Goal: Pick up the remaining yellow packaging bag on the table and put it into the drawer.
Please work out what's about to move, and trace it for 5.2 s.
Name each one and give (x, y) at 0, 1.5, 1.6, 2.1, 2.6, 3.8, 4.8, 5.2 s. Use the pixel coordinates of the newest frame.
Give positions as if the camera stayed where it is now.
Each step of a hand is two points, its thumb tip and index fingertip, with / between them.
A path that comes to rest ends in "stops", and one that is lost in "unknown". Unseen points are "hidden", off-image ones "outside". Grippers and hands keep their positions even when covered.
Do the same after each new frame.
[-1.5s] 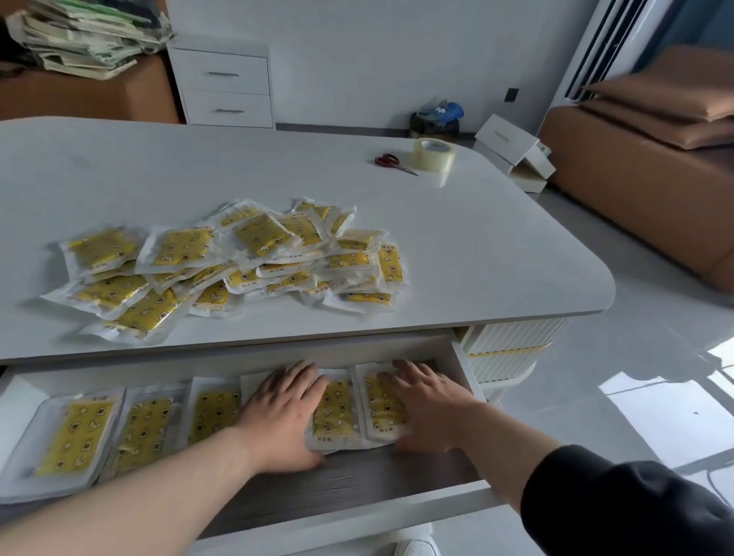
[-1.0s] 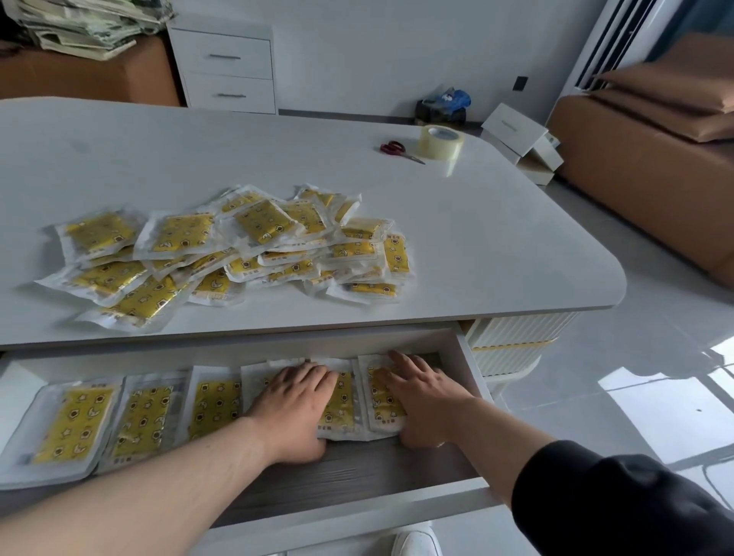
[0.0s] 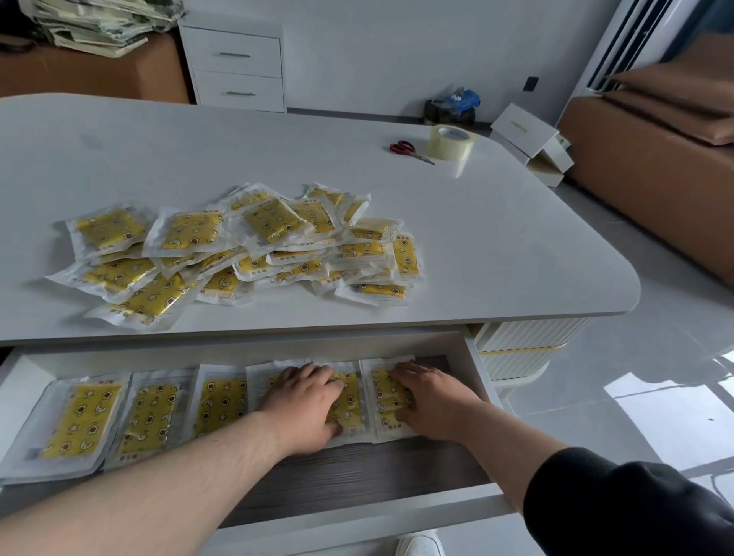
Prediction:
yellow packaging bag: (192, 229) (192, 229) (192, 229) (196, 227) (200, 230) (157, 190) (118, 221) (132, 213)
yellow packaging bag: (273, 220) (273, 220) (273, 220) (273, 220) (273, 220) (267, 220) (249, 195) (250, 202)
left hand: (343, 420)/(346, 370) (119, 247)/(114, 278) (108, 207)/(76, 236) (202, 218)/(152, 224) (200, 225)/(160, 209) (159, 186)/(141, 181) (108, 226)/(100, 229) (107, 220)/(96, 210)
right hand: (395, 409)/(389, 364) (314, 309)/(298, 300) (303, 267)/(287, 261) (280, 217)/(276, 203) (283, 220)/(274, 209) (264, 218)/(292, 214) (238, 187)/(249, 175) (240, 195)/(247, 183)

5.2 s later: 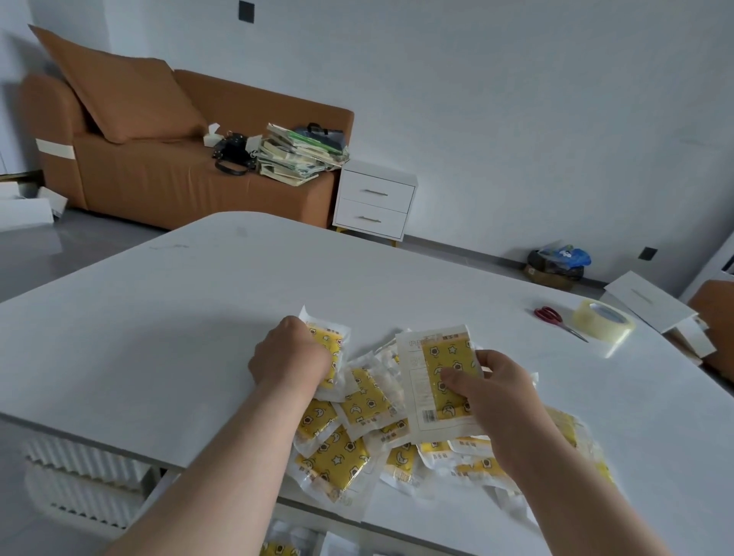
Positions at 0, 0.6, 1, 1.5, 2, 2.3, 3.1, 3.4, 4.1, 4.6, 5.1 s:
yellow packaging bag: (326, 350) (307, 333) (226, 286) (211, 287) (233, 265) (234, 368) outside outside outside outside hidden
yellow packaging bag: (444, 374) (433, 363) (344, 348) (307, 362) (335, 331) (396, 416) outside outside outside stops
left hand: (304, 352)/(296, 338) (304, 337)/(288, 307) (237, 283)/(207, 285) (224, 287)/(197, 276) (257, 274)/(234, 262) (245, 402)/(261, 338) outside outside outside outside outside
right hand: (442, 368)/(450, 356) (431, 361)/(436, 347) (344, 345)/(347, 342) (317, 363)/(325, 360) (326, 335)/(337, 316) (403, 451)/(406, 426) outside outside outside outside outside

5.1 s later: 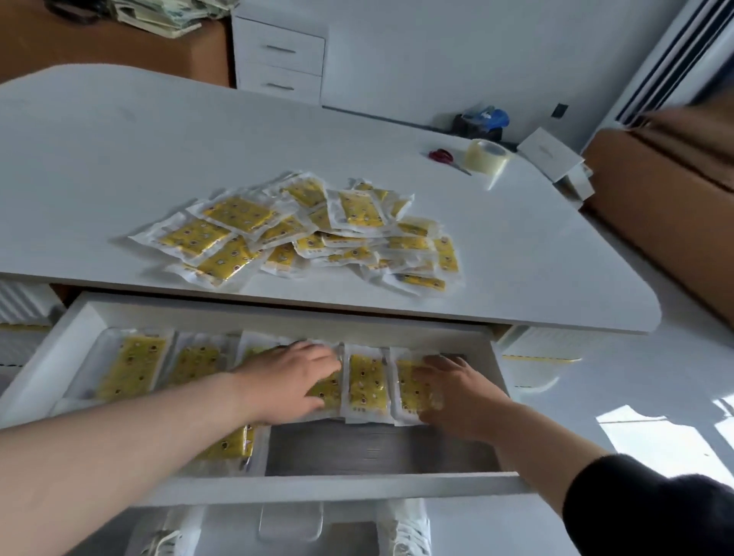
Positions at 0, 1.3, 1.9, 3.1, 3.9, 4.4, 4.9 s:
yellow packaging bag: hidden hidden (97, 447) (91, 453) (94, 456) (55, 417) hidden
left hand: (330, 393)/(347, 351) (311, 406)/(320, 345) (152, 406)/(150, 405) (123, 410)/(139, 407) (130, 436)/(165, 389) (167, 203)/(150, 210) (214, 230)/(172, 216)
right hand: (419, 412)/(411, 372) (378, 422)/(369, 366) (235, 429)/(234, 391) (274, 426)/(272, 435) (205, 458)/(193, 382) (293, 253)/(285, 250) (272, 219)/(265, 210)

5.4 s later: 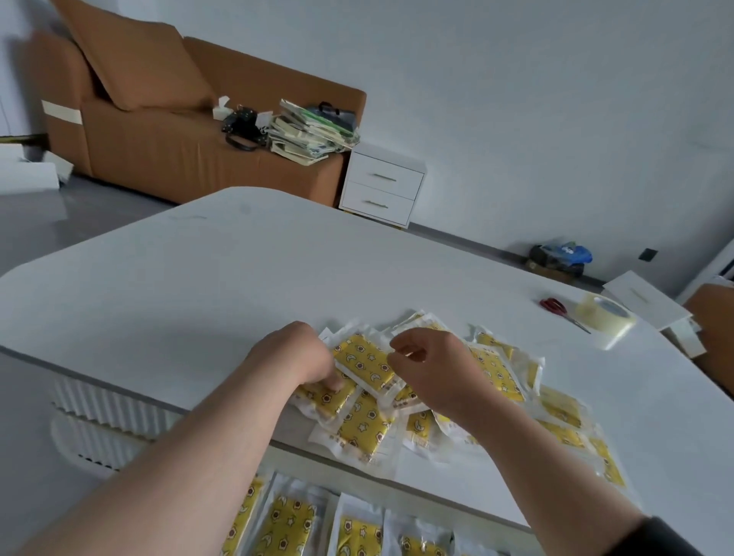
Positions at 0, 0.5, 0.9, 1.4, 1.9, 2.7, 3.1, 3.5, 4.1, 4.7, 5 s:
yellow packaging bag: (327, 394) (325, 392) (321, 371) (378, 366) (415, 366) (415, 362) (419, 354) (406, 334) (462, 425) outside outside
yellow packaging bag: (366, 361) (362, 355) (421, 319) (551, 364) (517, 378) (471, 368) (471, 365) (509, 343) (585, 463) outside outside
left hand: (342, 386)/(312, 365) (338, 384)/(308, 365) (335, 375)/(302, 353) (391, 370)/(364, 363) (399, 362)/(380, 357) (429, 371)/(375, 341) (429, 370)/(392, 330) (414, 338)/(382, 305) (439, 433)/(432, 385) outside outside
right hand: (390, 352)/(387, 340) (355, 369)/(378, 333) (419, 310)/(431, 303) (548, 357)/(560, 358) (521, 367)/(531, 367) (465, 366)/(511, 359) (463, 361)/(505, 351) (494, 341)/(505, 341) (594, 472)/(576, 456) outside outside

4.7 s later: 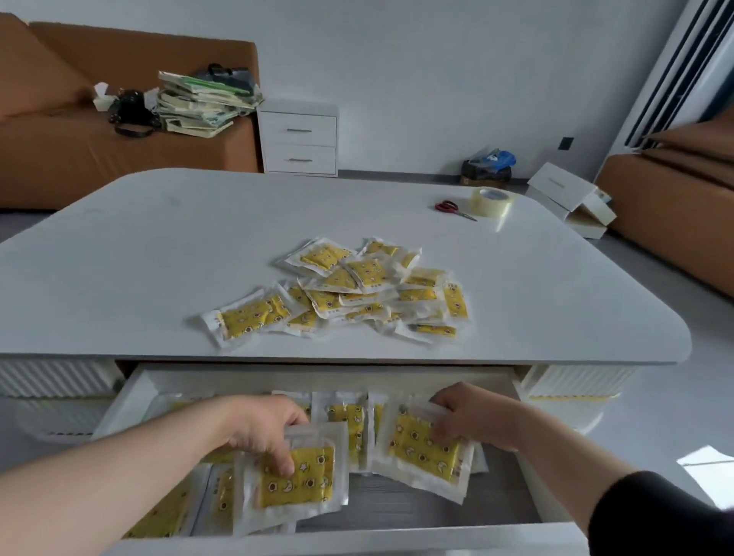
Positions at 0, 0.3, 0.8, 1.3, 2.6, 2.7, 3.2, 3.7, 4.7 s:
yellow packaging bag: (295, 476) (332, 503) (352, 504) (350, 506) (353, 507) (354, 507) (354, 506) (342, 504) (342, 504)
yellow packaging bag: (424, 447) (428, 460) (435, 460) (442, 468) (437, 504) stops
left hand: (289, 474)/(306, 450) (332, 501)/(347, 459) (357, 486)/(363, 456) (354, 481)/(360, 464) (356, 516)/(386, 468) (356, 516)/(384, 472) (349, 516)/(378, 474) (359, 368)/(354, 372) (353, 473)/(347, 465)
right hand: (435, 440)/(429, 434) (436, 453)/(422, 442) (441, 456)/(429, 446) (446, 463)/(437, 452) (428, 503)/(413, 475) (426, 505)/(413, 477) (425, 501)/(408, 473) (417, 349)/(413, 348) (457, 519)/(421, 492)

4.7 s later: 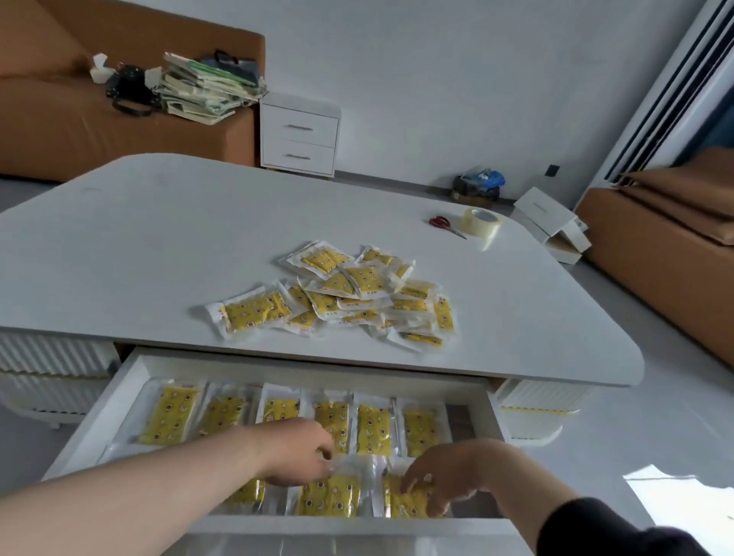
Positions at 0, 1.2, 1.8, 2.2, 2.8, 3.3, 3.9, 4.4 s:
yellow packaging bag: (252, 311) (252, 311) (255, 314) (262, 311) (244, 281) (247, 261) (318, 244) (331, 261)
yellow packaging bag: (365, 280) (365, 280) (365, 280) (363, 278) (381, 288) (396, 288) (450, 272) (428, 273)
left hand: (340, 465)/(333, 458) (351, 446)/(347, 427) (276, 310)/(259, 275) (269, 321)/(258, 290) (259, 281)/(247, 267) (254, 267)/(253, 254) (321, 250)/(318, 238) (333, 266)/(318, 252)
right hand: (431, 511)/(399, 486) (420, 461)/(381, 452) (364, 275)/(355, 259) (349, 282)/(345, 263) (359, 286)/(356, 266) (378, 284)/(410, 273) (450, 261)/(461, 257) (430, 261)/(440, 254)

